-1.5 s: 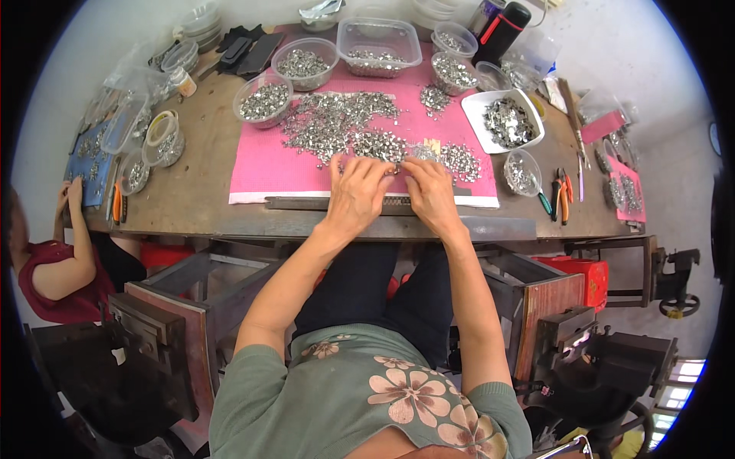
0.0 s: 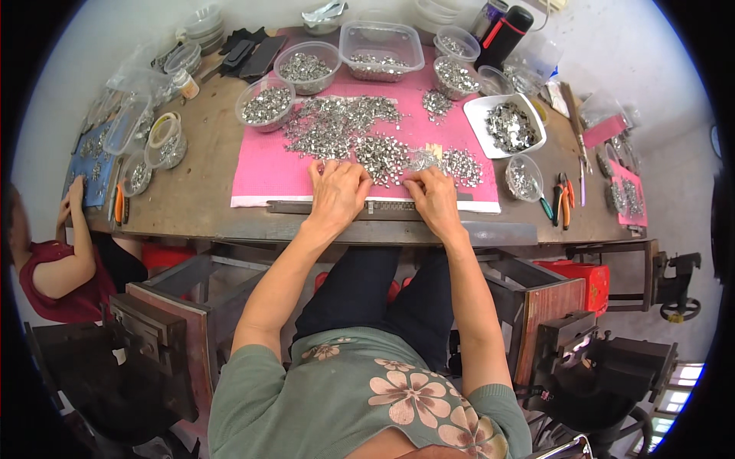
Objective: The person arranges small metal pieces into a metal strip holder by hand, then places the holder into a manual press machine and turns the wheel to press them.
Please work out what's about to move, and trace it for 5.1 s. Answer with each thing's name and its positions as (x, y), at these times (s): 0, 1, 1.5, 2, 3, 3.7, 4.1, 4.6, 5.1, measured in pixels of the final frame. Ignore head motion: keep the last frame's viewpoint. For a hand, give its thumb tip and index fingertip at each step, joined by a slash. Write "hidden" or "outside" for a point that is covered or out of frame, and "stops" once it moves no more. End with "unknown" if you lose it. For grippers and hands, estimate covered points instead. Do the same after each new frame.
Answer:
left hand: (368, 182)/(362, 181) (366, 182)/(363, 181) (367, 182)/(364, 180) (396, 201)/(394, 197) (287, 215)/(281, 195) (389, 214)/(397, 196) (392, 215)/(400, 195) (393, 223)/(400, 205) (396, 221)/(398, 195)
right hand: (407, 182)/(411, 180) (409, 206)/(411, 202) (398, 185)/(404, 183) (423, 204)/(426, 200) (441, 195)/(443, 192) (435, 217)/(434, 213) (456, 177)/(453, 170) (431, 124)/(437, 125) (425, 192)/(425, 193)

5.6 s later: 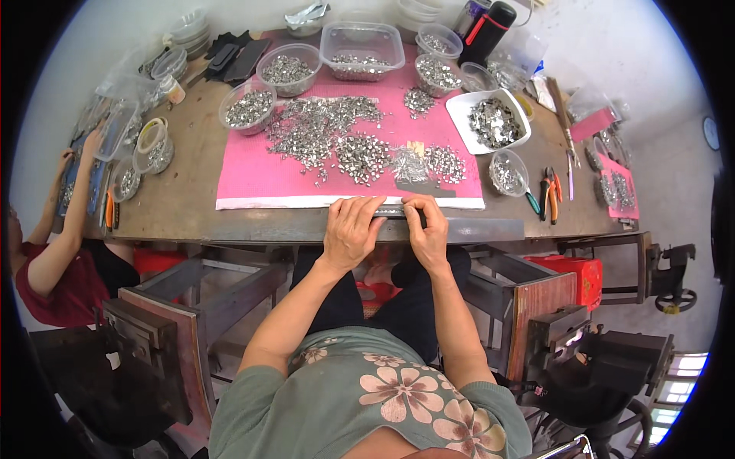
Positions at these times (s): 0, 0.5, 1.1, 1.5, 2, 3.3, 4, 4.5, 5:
left hand: (380, 220)/(380, 196) (380, 221)/(381, 197) (381, 220)/(382, 197) (380, 221)/(382, 198) (380, 221)/(382, 199) (382, 223)/(384, 204) (371, 124)/(368, 121) (354, 175)/(352, 172) (351, 188)/(350, 185)
right hand: (409, 206)/(409, 206) (407, 208)/(408, 207) (409, 205)/(411, 206) (407, 208)/(409, 206) (406, 208)/(409, 206) (406, 223)/(406, 213) (379, 131)/(383, 130) (399, 181)/(403, 180) (399, 190)/(402, 187)

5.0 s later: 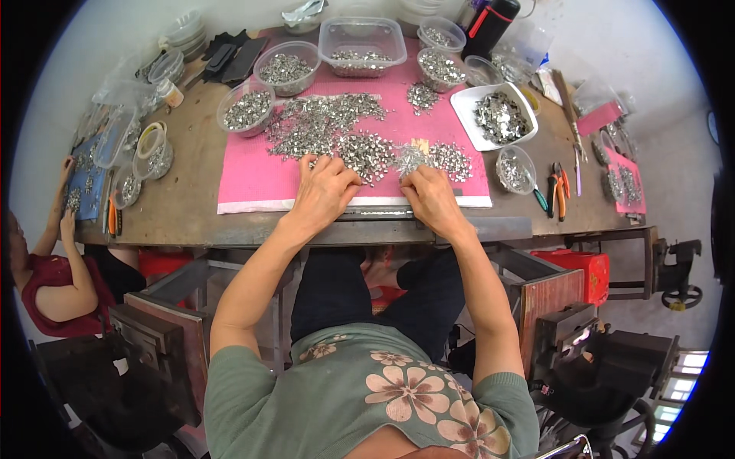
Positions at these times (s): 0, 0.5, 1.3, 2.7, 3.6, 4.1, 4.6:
left hand: (354, 187)/(354, 185) (368, 193)/(369, 188) (396, 210)/(395, 206) (390, 222)/(390, 199) (389, 221)/(388, 193) (389, 219)/(387, 191) (387, 205)/(392, 192)
right hand: (404, 188)/(407, 185) (408, 209)/(409, 207) (424, 205)/(418, 197) (392, 112)/(399, 110) (398, 161)/(402, 160) (400, 209)/(402, 206) (407, 211)/(405, 204)

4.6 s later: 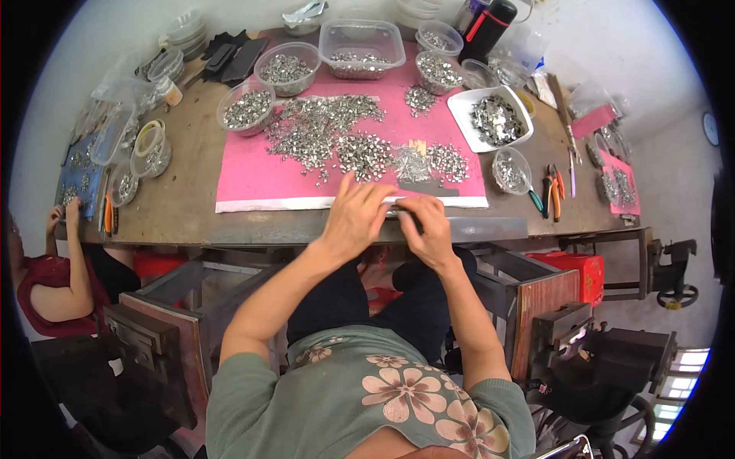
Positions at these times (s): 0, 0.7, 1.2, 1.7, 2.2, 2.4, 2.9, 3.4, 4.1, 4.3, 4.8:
left hand: (385, 205)/(390, 193) (400, 175)/(400, 174) (378, 183)/(384, 174) (385, 207)/(385, 201) (388, 209)/(388, 206) (390, 212)/(391, 208) (391, 213)/(390, 207) (396, 184)/(396, 180) (390, 192)/(390, 186) (390, 207)/(391, 202) (394, 209)/(394, 203)
right hand: (404, 212)/(403, 205) (425, 201)/(423, 195) (405, 185)/(411, 179) (416, 185)/(418, 180) (421, 201)/(420, 197) (417, 203)/(417, 200) (407, 208)/(409, 206) (407, 213)/(407, 204) (412, 207)/(413, 193) stops

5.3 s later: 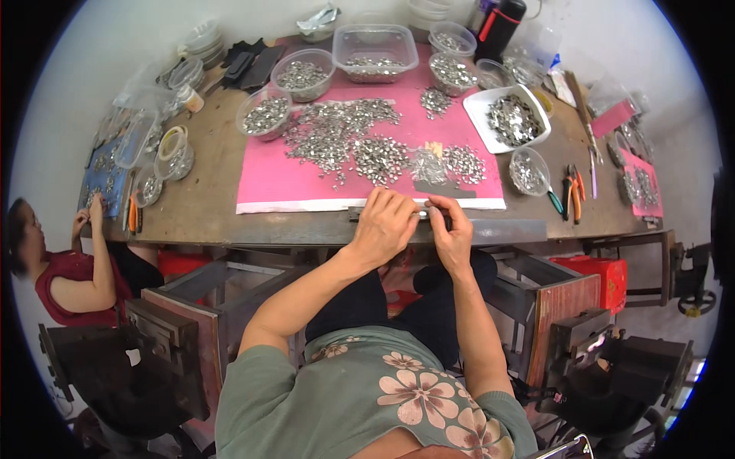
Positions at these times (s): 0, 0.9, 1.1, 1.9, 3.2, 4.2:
left hand: (413, 218)/(414, 205) (338, 191)/(334, 185) (341, 191)/(338, 184) (344, 192)/(342, 187) (356, 184)/(351, 179) (360, 196)/(358, 193)
right hand: (432, 208)/(431, 197) (354, 180)/(350, 177) (366, 181)/(363, 180) (378, 186)/(380, 182) (382, 189)/(379, 185) (359, 148)/(362, 147)

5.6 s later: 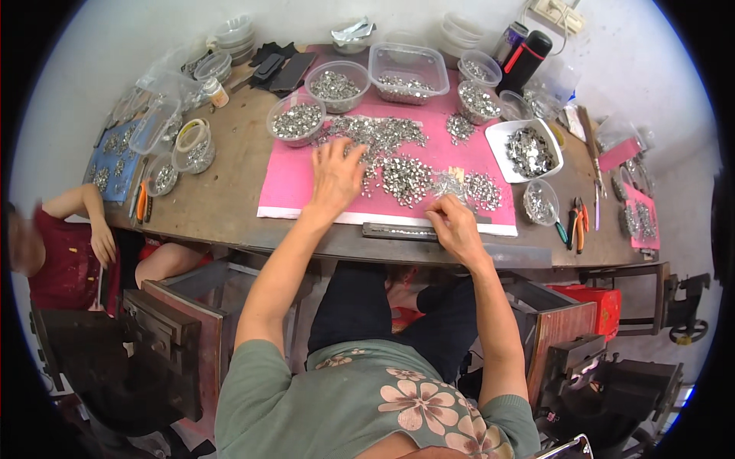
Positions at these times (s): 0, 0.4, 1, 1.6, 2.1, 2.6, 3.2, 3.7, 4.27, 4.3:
left hand: (362, 167)/(363, 149) (342, 175)/(343, 163) (328, 172)/(329, 165) (325, 175)/(322, 171) (328, 180)/(325, 174) (336, 184)/(335, 181) (404, 230)/(404, 225) (404, 233)/(404, 228) (380, 169)/(381, 161) (379, 162)/(380, 155)
right hand: (430, 213)/(432, 210) (413, 231)/(416, 228) (412, 233)/(413, 227) (399, 185)/(398, 177) (385, 169)/(388, 168) (430, 213)/(433, 209) (428, 212)/(431, 208) (420, 230)/(423, 225) (417, 238)/(419, 231) (419, 236)/(420, 230)

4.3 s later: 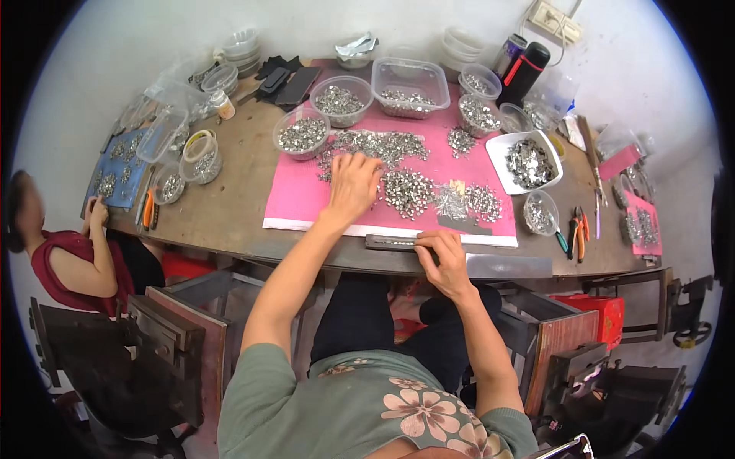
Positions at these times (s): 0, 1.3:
left hand: (382, 176)/(382, 169) (372, 216)/(370, 212)
right hand: (420, 248)/(422, 242) (442, 238)/(443, 235)

